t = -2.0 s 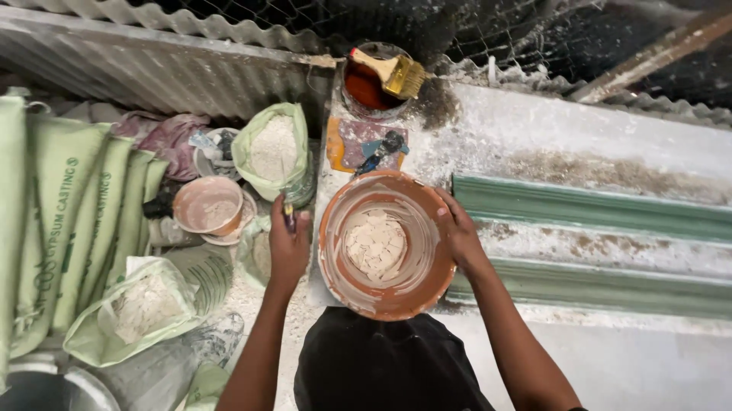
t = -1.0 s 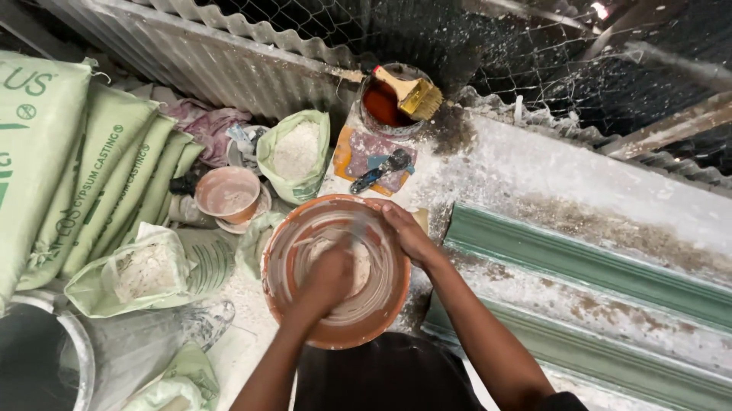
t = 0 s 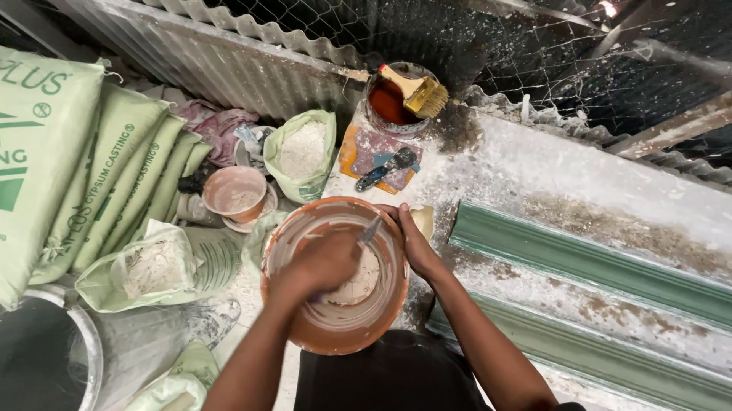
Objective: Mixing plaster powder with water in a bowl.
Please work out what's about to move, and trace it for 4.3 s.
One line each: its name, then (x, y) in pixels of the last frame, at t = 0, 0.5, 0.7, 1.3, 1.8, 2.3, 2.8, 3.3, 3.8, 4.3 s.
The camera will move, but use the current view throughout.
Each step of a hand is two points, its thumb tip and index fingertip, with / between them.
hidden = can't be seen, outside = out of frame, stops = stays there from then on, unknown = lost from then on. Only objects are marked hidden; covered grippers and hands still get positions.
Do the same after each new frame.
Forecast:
large orange plastic bowl: (335, 275) (338, 277) (346, 281) (345, 253) stops
purple-handled metal scraper knife: (363, 240) (372, 236) (332, 232) (378, 227) (362, 228) (354, 224) (376, 234) (347, 224) (358, 213) (373, 243)
left hand: (354, 254)/(358, 251) (355, 249)/(356, 249) (333, 242)/(332, 228) (368, 233)/(373, 231) (364, 240)/(362, 242) (361, 241)/(362, 243) (365, 248)/(372, 242) (352, 237)/(360, 222) (354, 237)/(358, 226) (363, 248)/(370, 247)
right hand: (406, 204)/(373, 207) (400, 212)/(374, 209) (401, 231)/(394, 221) (405, 203)/(386, 196) (403, 200)/(387, 193) stops

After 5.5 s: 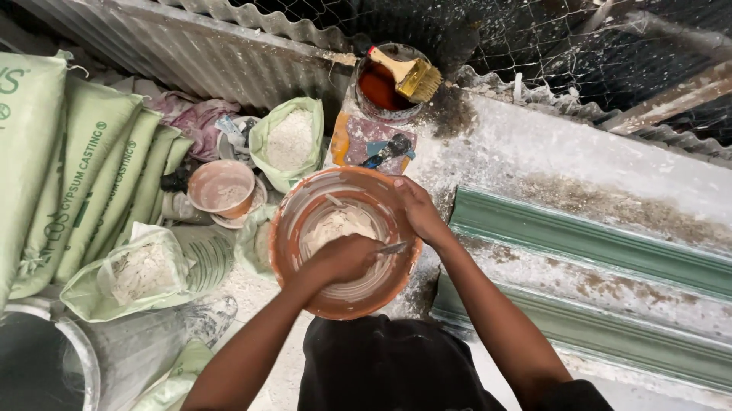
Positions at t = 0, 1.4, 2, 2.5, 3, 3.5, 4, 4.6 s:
purple-handled metal scraper knife: (384, 250) (359, 195) (371, 209) (368, 207) (374, 211) (374, 215) (361, 202) (346, 192)
left hand: (370, 250)/(379, 250) (360, 210)/(359, 216) (369, 222)/(369, 224) (365, 217)/(366, 218) (370, 223)/(370, 224) (367, 223)/(370, 221) (362, 208)/(357, 209) (349, 197)/(344, 208)
right hand: (396, 181)/(379, 180) (392, 183)/(376, 179) (393, 181)/(379, 183) (392, 181)/(377, 181) (397, 180)/(381, 181) (395, 181)/(378, 180) (389, 183)/(374, 183) (397, 196)/(381, 194)

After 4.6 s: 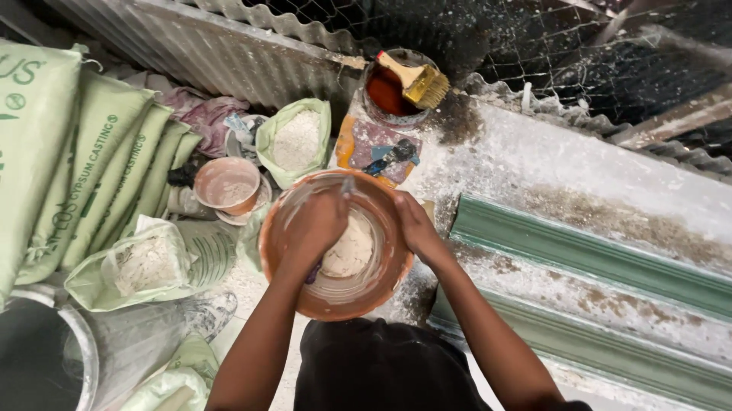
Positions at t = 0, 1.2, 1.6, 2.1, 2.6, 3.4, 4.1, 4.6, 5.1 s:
large orange plastic bowl: (336, 244) (324, 258) (334, 264) (328, 263) (324, 265) (320, 261) (312, 263) stops
purple-handled metal scraper knife: (345, 194) (346, 210) (366, 228) (341, 213) (359, 223) (329, 210) (315, 223) (326, 215) (330, 223)
left hand: (348, 199)/(343, 210) (347, 223)/(344, 222) (362, 239)/(367, 228) (345, 226)/(342, 230) (352, 228)/(348, 237) (339, 221)/(330, 233) (330, 227)/(325, 232) stops
right hand: (396, 200)/(380, 197) (389, 213)/(374, 205) (387, 207)/(378, 197) (380, 207)/(363, 199) (379, 211)/(362, 203) stops

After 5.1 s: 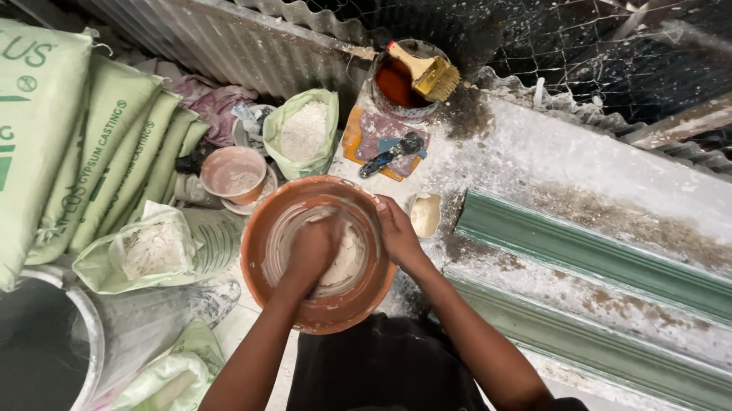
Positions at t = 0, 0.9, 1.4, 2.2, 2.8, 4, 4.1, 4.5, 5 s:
purple-handled metal scraper knife: (337, 218) (330, 210) (331, 221) (329, 205) (348, 213) (367, 247) (364, 236) (365, 240) (370, 238)
left hand: (340, 221)/(333, 231) (329, 218)/(328, 219) (339, 220)/(334, 226) (335, 215)/(327, 233) (346, 223)/(342, 231) (358, 246)/(365, 245) (356, 243)/(363, 241) (354, 242)/(362, 242) (361, 241)/(363, 243)

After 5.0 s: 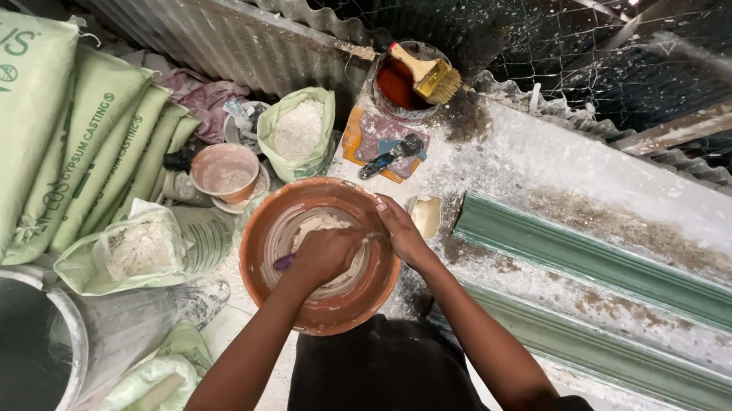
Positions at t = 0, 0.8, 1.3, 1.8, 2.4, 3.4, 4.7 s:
large orange plastic bowl: (319, 256) (320, 253) (319, 254) (320, 254) (327, 246) (314, 205) (310, 209)
purple-handled metal scraper knife: (367, 237) (357, 234) (367, 217) (373, 242) (342, 253) (328, 246) (319, 242)
left hand: (359, 240)/(360, 243) (352, 235)/(347, 243) (352, 233)/(349, 243) (358, 245)/(351, 250) (352, 233)/(352, 234) (322, 260)/(316, 258) (309, 240)/(306, 247)
right hand: (383, 207)/(369, 196) (382, 207)/(368, 196) (382, 204)/(368, 195) (382, 203)/(370, 195) (375, 206)/(370, 185) (347, 171)/(339, 145) (326, 162)/(305, 142)

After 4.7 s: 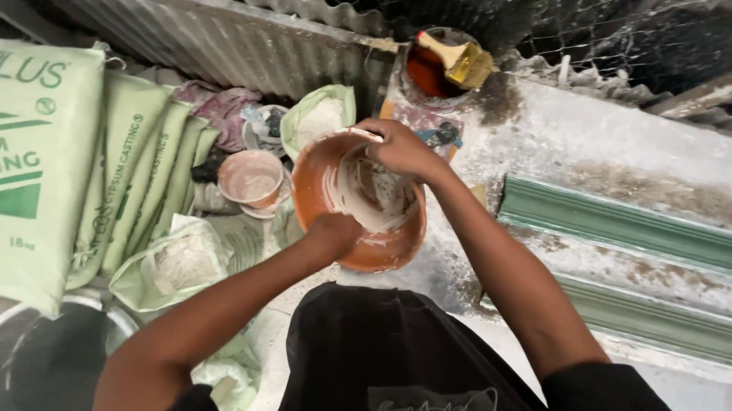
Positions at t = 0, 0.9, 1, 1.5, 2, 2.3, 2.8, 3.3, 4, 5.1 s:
large orange plastic bowl: (359, 200) (352, 197) (347, 199) (347, 194) (349, 203) (344, 198) (340, 200) (349, 196) (351, 208) (350, 209)
purple-handled metal scraper knife: (361, 233) (360, 235) (329, 202) (324, 200) (331, 209) (316, 177) (318, 193) (335, 209) (362, 217) (372, 214)
left hand: (352, 232)/(348, 240) (350, 239)/(340, 246) (323, 226)/(319, 228) (320, 213)/(319, 211) (318, 210)/(316, 213) (309, 191)/(309, 200) (309, 191)/(310, 189) (331, 222)/(324, 227) (367, 231)/(362, 236) (377, 220)/(368, 228)
right hand: (371, 152)/(349, 134) (363, 150)/(342, 132) (361, 150)/(341, 132) (361, 150)/(341, 132) (359, 153)/(338, 136) (355, 151)/(335, 136) (354, 156)/(335, 139) (365, 158)/(346, 138) (359, 165)/(337, 150) (354, 169)/(332, 154)

